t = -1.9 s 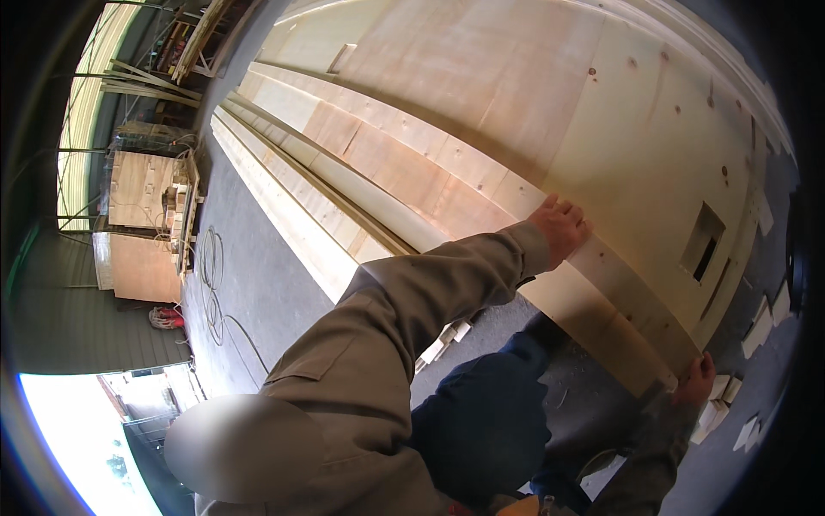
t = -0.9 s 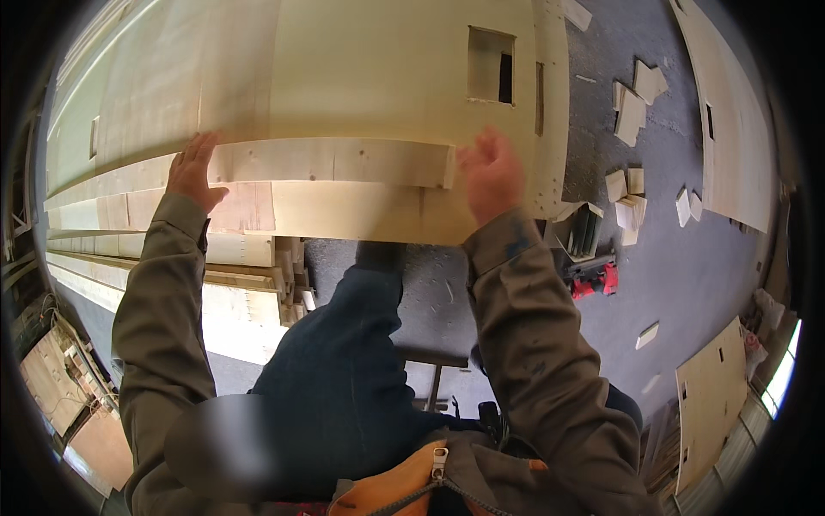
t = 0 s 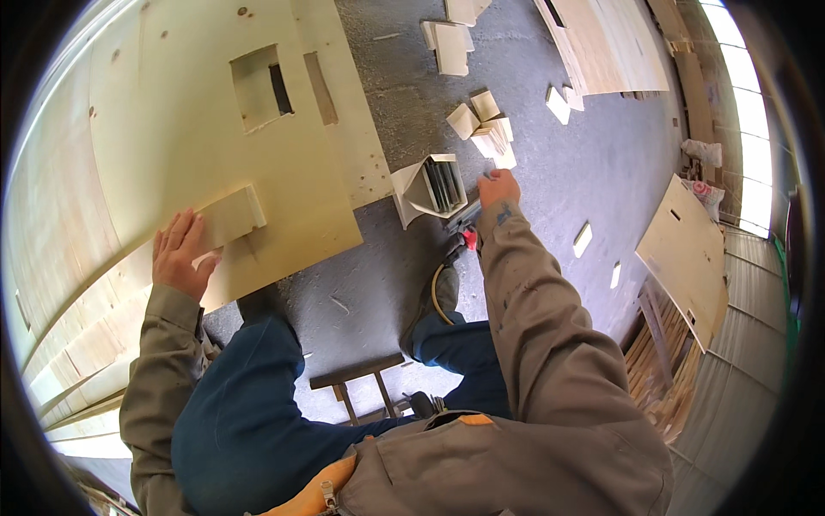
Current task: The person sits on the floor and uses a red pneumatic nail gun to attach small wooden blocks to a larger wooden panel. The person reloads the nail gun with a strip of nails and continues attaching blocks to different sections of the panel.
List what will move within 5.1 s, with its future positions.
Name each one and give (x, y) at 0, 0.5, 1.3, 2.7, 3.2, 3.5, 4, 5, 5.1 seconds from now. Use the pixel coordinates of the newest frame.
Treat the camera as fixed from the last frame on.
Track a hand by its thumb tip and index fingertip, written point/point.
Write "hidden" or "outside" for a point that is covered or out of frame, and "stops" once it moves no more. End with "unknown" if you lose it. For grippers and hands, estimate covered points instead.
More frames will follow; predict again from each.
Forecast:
small square wooden block: (463, 121) (457, 116) (411, 152) (330, 252) (335, 247) (327, 251) (363, 187) (291, 195) (291, 195)
left hand: (206, 257)/(197, 218) (198, 266)/(190, 227) (210, 253)/(199, 217) (293, 248)/(293, 250) (301, 249)/(302, 247) (295, 252)/(296, 257) (315, 295)/(311, 289) (248, 237)/(228, 194) (251, 238)/(231, 192)
right hand: (478, 178)/(493, 171) (452, 134)/(471, 105) (446, 147)/(399, 141) (352, 242)/(323, 237) (352, 239)/(329, 235) (340, 246)/(320, 241) (365, 191)/(360, 178) (322, 224)/(314, 172) (322, 219)/(307, 165)

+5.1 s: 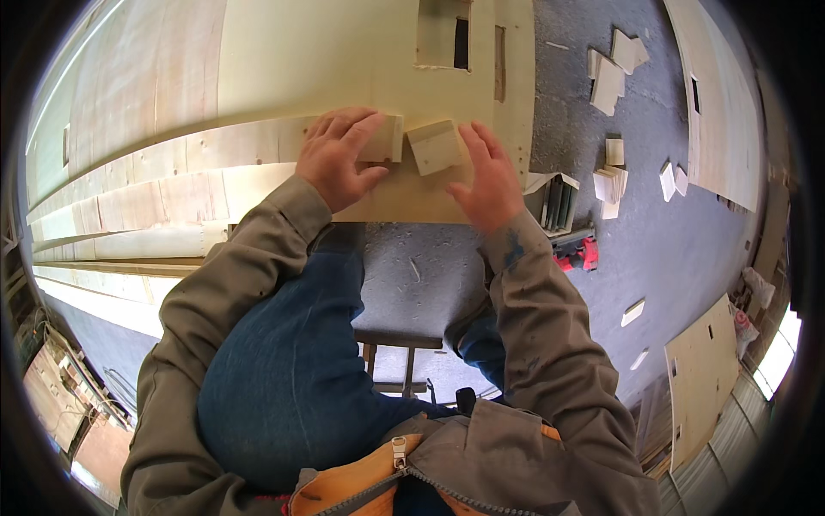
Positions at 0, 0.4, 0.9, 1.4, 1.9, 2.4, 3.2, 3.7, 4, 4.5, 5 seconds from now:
left hand: (376, 169)/(381, 113) (381, 167)/(385, 111) (378, 164)/(382, 111) (396, 170)/(405, 111) (398, 164)/(408, 113) (403, 163)/(410, 110) (410, 167)/(418, 119) (404, 163)/(413, 114) (400, 161)/(407, 115) (393, 162)/(404, 112) (394, 166)/(406, 107)
right hand: (452, 184)/(464, 128) (429, 170)/(445, 120) (432, 168)/(444, 118) (432, 168)/(443, 118) (460, 168)/(481, 124) (542, 215)/(559, 197) (512, 223)/(525, 206) (514, 222)/(527, 206) (514, 223)/(527, 206) (520, 225)/(533, 209) (538, 247)/(551, 233)

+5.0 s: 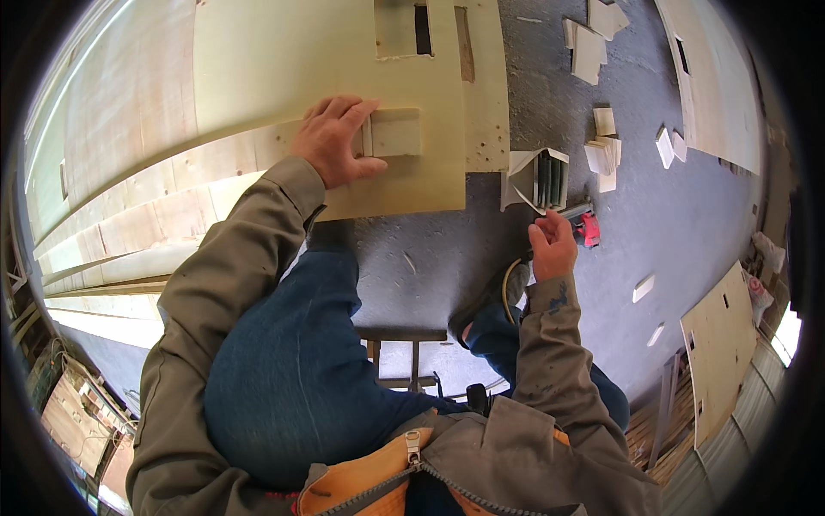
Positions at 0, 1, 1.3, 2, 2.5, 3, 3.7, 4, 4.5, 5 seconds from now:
red pneumatic nail gun: (586, 228) (586, 228) (562, 222) (613, 257) (334, 217) (345, 181) (358, 177) (360, 176) stops
right hand: (533, 227)/(546, 211) (560, 237)/(556, 246) (560, 235)/(559, 238) (646, 263)/(639, 222) (426, 257)/(427, 222) (371, 255)/(378, 213) (367, 247)/(376, 201) (365, 246)/(373, 199) (366, 248)/(374, 203) (369, 251)/(375, 206)

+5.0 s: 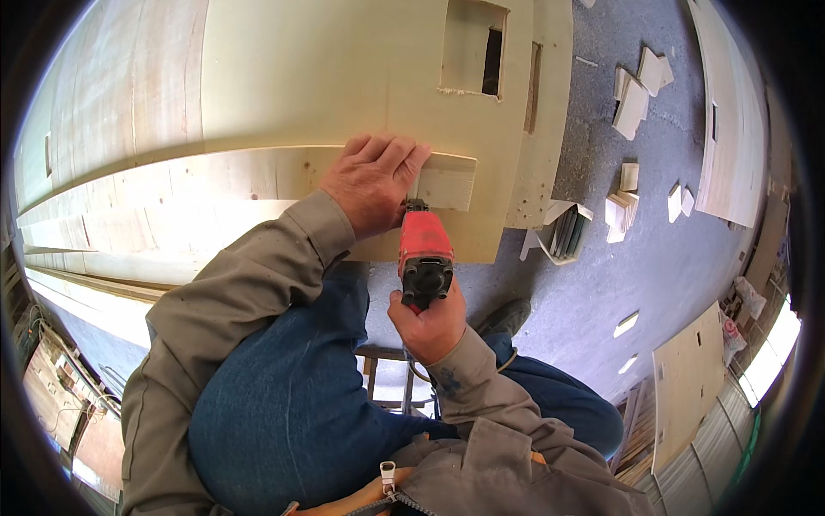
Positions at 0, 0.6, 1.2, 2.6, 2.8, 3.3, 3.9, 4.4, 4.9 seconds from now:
red pneumatic nail gun: (425, 254) (444, 259) (448, 227) (438, 213) (430, 216) (418, 216) (424, 221) (441, 240) (531, 281)
left hand: (410, 201)/(428, 148) (409, 204)/(429, 148) (408, 197)/(429, 150) (405, 193)/(426, 154) (405, 192)/(423, 156) (409, 187)/(425, 156) (407, 196)/(425, 155) (402, 178)/(419, 136) (428, 261)/(458, 234)
right hand: (396, 303)/(409, 257) (409, 307)/(419, 273) (414, 279)/(424, 242) (406, 272)/(422, 217) (402, 272)/(420, 215) (393, 272)/(425, 211) (398, 271)/(418, 223) (406, 288)/(425, 239) (494, 308)/(506, 262)

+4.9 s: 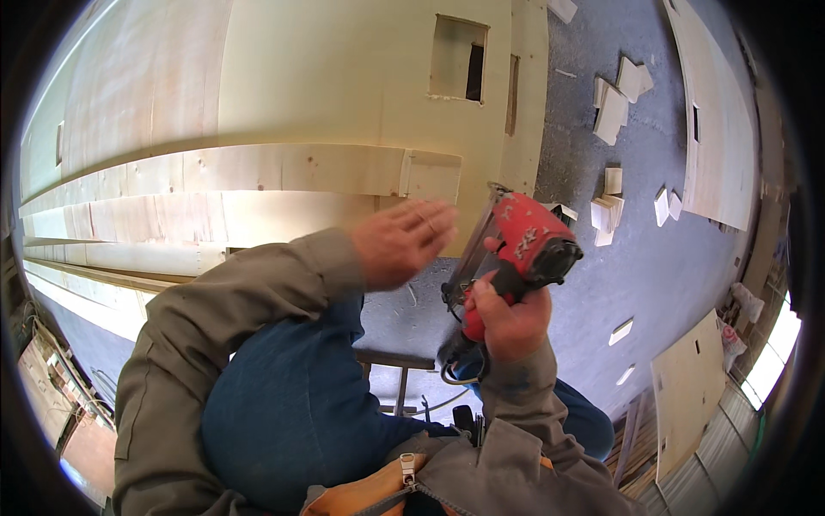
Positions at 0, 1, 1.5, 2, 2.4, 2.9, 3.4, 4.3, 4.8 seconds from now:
red pneumatic nail gun: (513, 258) (465, 210) (440, 226) (484, 256) (423, 250) (421, 251) (411, 245) (412, 244) (415, 256)
left hand: (420, 253)/(447, 226) (416, 252)/(431, 236) (418, 253)/(436, 240) (372, 234)/(400, 218) (447, 158)/(467, 157) (440, 159)/(457, 163) stops
right hand: (481, 288)/(490, 246) (446, 244)/(442, 214) (408, 267)/(420, 247) (436, 299)/(449, 259) (390, 296)/(409, 254) (387, 295)/(401, 259) (386, 291)/(402, 245) (387, 288)/(405, 242) (389, 305)/(404, 257)

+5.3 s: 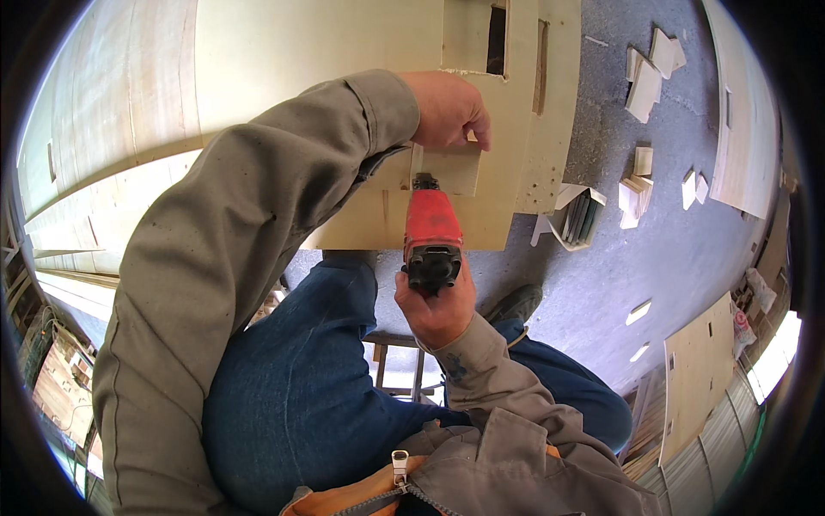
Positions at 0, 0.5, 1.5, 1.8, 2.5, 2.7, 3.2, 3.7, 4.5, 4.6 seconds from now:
red pneumatic nail gun: (432, 236) (430, 235) (431, 243) (438, 234) (428, 226) (427, 226) (421, 242) (430, 221) stops
right hand: (402, 289)/(422, 235) (402, 287)/(420, 234) (405, 294)/(418, 246) (405, 291)/(425, 234) (401, 275)/(418, 229) (400, 277)/(422, 219) (396, 296)/(413, 237) (402, 276)/(423, 216) stops

